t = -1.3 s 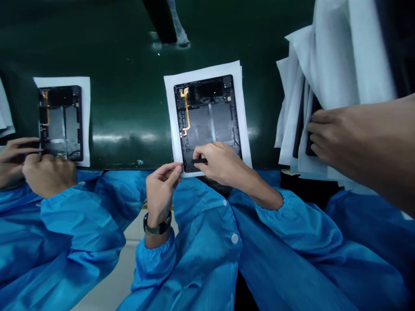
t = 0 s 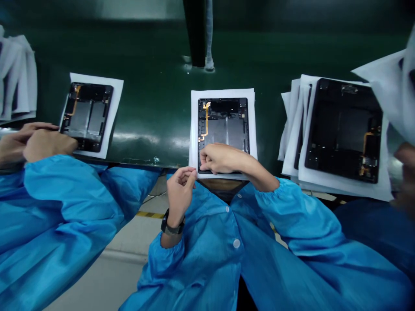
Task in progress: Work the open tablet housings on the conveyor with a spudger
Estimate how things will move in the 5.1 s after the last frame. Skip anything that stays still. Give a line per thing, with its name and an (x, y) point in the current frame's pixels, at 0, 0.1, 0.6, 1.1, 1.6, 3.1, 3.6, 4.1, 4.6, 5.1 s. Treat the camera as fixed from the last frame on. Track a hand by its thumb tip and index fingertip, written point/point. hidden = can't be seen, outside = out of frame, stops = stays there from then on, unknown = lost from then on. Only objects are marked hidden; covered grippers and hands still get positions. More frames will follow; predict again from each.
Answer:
black spudger: hidden hidden hidden hidden (242, 149) (260, 178) (264, 177) (246, 177) (227, 168) (226, 166)
left hand: (198, 170)/(196, 170) (198, 171)/(196, 171) (198, 172)/(195, 172) (194, 171)/(194, 170) (213, 187)/(208, 169) (208, 171)/(210, 161) (222, 171)/(232, 140) (223, 175)/(241, 132) (221, 167)/(241, 132) (219, 165)/(242, 131)
right hand: (202, 169)/(207, 169) (201, 168)/(208, 169) (201, 168)/(207, 168) (205, 154)/(211, 157) (233, 154)/(235, 161) (244, 175)/(242, 173) (248, 173)/(249, 170) (229, 176)/(232, 176) (217, 171)/(217, 173) (216, 168)/(216, 170)

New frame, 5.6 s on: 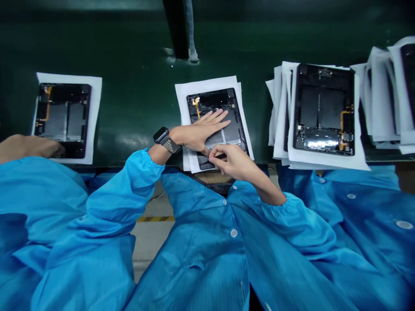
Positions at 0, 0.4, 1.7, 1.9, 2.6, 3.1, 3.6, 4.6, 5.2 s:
black spudger: (220, 156) (221, 156) (223, 154) (229, 154) (254, 153) (258, 154) (259, 155) (248, 152) (219, 154)
left hand: (213, 156)/(231, 122) (213, 155)/(232, 122) (216, 157)/(231, 122) (215, 158)/(232, 122) (216, 164)/(231, 139) (216, 154)/(231, 124) (226, 123)/(237, 116) (223, 179)/(217, 158) (221, 178)/(217, 159)
right hand: (211, 160)/(212, 162) (212, 160)/(213, 162) (214, 159)/(215, 161) (220, 159)/(219, 161) (236, 151)/(239, 154) (243, 150)/(244, 153) (243, 152)/(244, 155) (233, 150)/(234, 153) (209, 158)/(211, 162)

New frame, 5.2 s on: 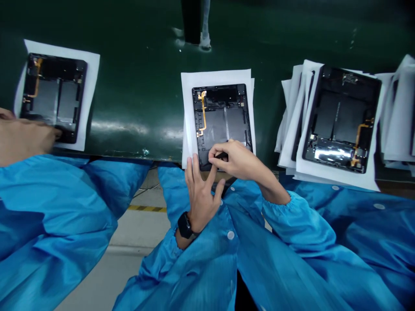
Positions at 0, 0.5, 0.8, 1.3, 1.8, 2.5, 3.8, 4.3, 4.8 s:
black spudger: (222, 155) (221, 154) (223, 154) (222, 156) (225, 158) (233, 159) (231, 159) (232, 158) (227, 158)
left hand: (221, 180)/(219, 160) (220, 180)/(217, 160) (220, 180)/(217, 161) (219, 180)/(217, 161) (209, 182)/(209, 166) (210, 182)/(211, 166) (207, 180)/(212, 165) (203, 180)/(206, 167) (200, 180)/(206, 166)
right hand: (210, 158)/(212, 163) (210, 158)/(212, 162) (213, 157)/(212, 161) (214, 158)/(214, 163) (217, 159)/(217, 163) (223, 160)/(222, 164) (224, 160)/(225, 165) (224, 160)/(225, 165) (217, 158)/(217, 163)

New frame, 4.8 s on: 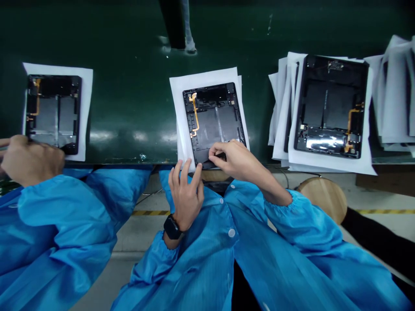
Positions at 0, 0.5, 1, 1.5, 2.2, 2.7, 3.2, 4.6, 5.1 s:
black spudger: (220, 155) (218, 157) (219, 156) (219, 158) (224, 159) (227, 157) (229, 157) stops
left hand: (198, 179)/(201, 165) (194, 180)/(201, 165) (194, 180)/(202, 164) (195, 180)/(202, 164) (201, 179)/(206, 165) (202, 178)/(211, 164) stops
right hand: (210, 156)/(211, 161) (208, 159)/(208, 163) (208, 158)/(208, 163) (210, 158)/(210, 164) (216, 159)/(216, 164) (219, 158)/(219, 164) (221, 158)/(223, 166) stops

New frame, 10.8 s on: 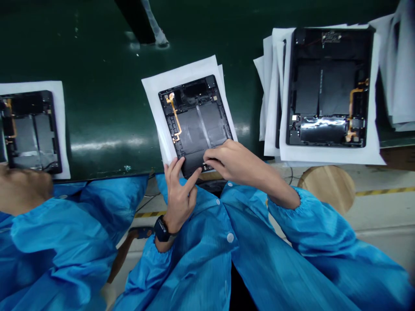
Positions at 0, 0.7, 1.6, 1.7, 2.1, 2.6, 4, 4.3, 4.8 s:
black spudger: (213, 161) (227, 158) (225, 158) (225, 158) (225, 157) (225, 158) (250, 154) (260, 164) (260, 167)
left hand: (189, 183)/(202, 170) (190, 183)/(200, 170) (193, 182)/(204, 168) (193, 183)/(204, 168) (191, 184)/(203, 169) (191, 184)/(203, 168) (188, 180)/(198, 166) (212, 167)/(218, 161) (222, 150)/(222, 154)
right hand: (208, 161)/(209, 168) (211, 158)/(210, 161) (210, 157)/(209, 161) (210, 157)/(209, 160) (210, 156)/(209, 160) (210, 157)/(210, 161) (232, 150)/(233, 150) (245, 159)/(244, 157) (246, 162)/(244, 163)

